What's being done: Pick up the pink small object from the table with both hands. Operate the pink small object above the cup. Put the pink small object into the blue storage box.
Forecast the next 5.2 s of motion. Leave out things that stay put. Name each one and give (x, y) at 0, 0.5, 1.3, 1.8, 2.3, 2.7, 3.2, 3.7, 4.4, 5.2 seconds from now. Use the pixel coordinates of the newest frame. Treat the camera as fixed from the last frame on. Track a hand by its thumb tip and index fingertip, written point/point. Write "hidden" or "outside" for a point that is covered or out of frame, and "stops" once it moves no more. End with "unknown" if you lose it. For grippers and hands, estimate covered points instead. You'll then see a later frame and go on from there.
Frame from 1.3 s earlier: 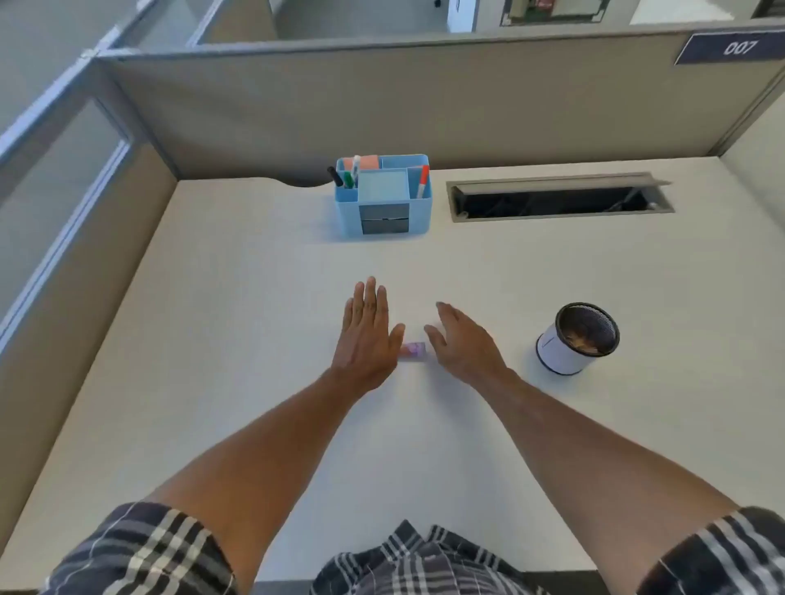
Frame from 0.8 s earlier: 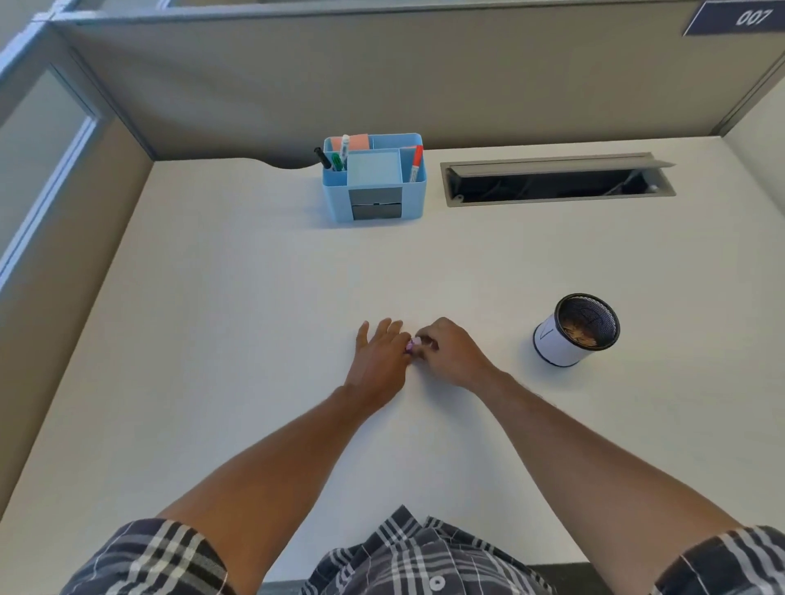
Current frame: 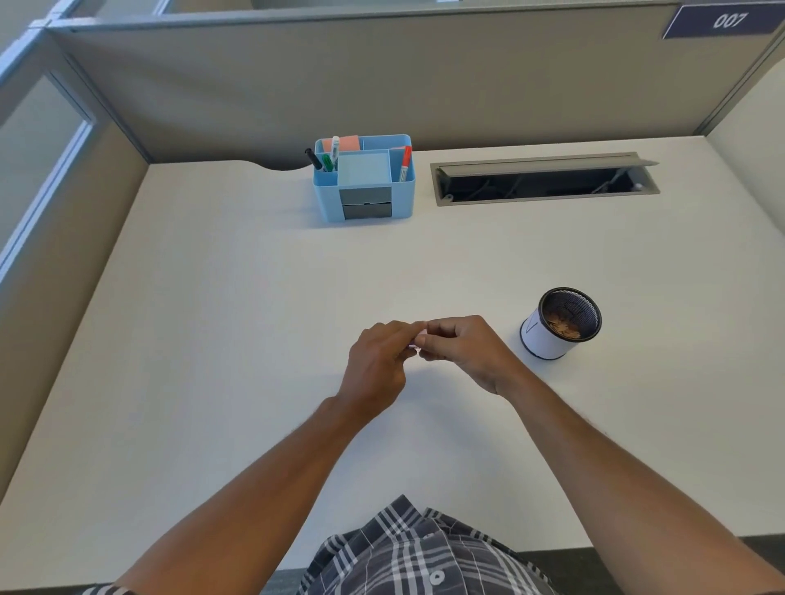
small pink translucent sharpener: (417, 345) (460, 317) (577, 301) (543, 290) (527, 285) (527, 287) (524, 284) (492, 289) (380, 242) (369, 175)
small pink sharpener cap: hidden (501, 292) (635, 281) (595, 286) (556, 277) (549, 278) (545, 276) (510, 283) hidden hidden
left hand: (400, 346)/(426, 324) (442, 331)/(455, 309) (564, 299)/(577, 281) (523, 299)/(532, 280) (507, 297)/(513, 276) (510, 298)/(515, 277) (510, 294)/(516, 273) (473, 299)/(482, 279) (362, 253)/(371, 236) (348, 178)/(358, 178)
right hand: (419, 339)/(411, 336) (497, 299)/(498, 296) (628, 286)/(631, 285) (591, 289)/(593, 280) (561, 280)/(554, 276) (555, 282)/(547, 276) (549, 281)/(542, 274) (508, 289)/(505, 283) (391, 308)/(406, 287) (389, 317)/(398, 295)

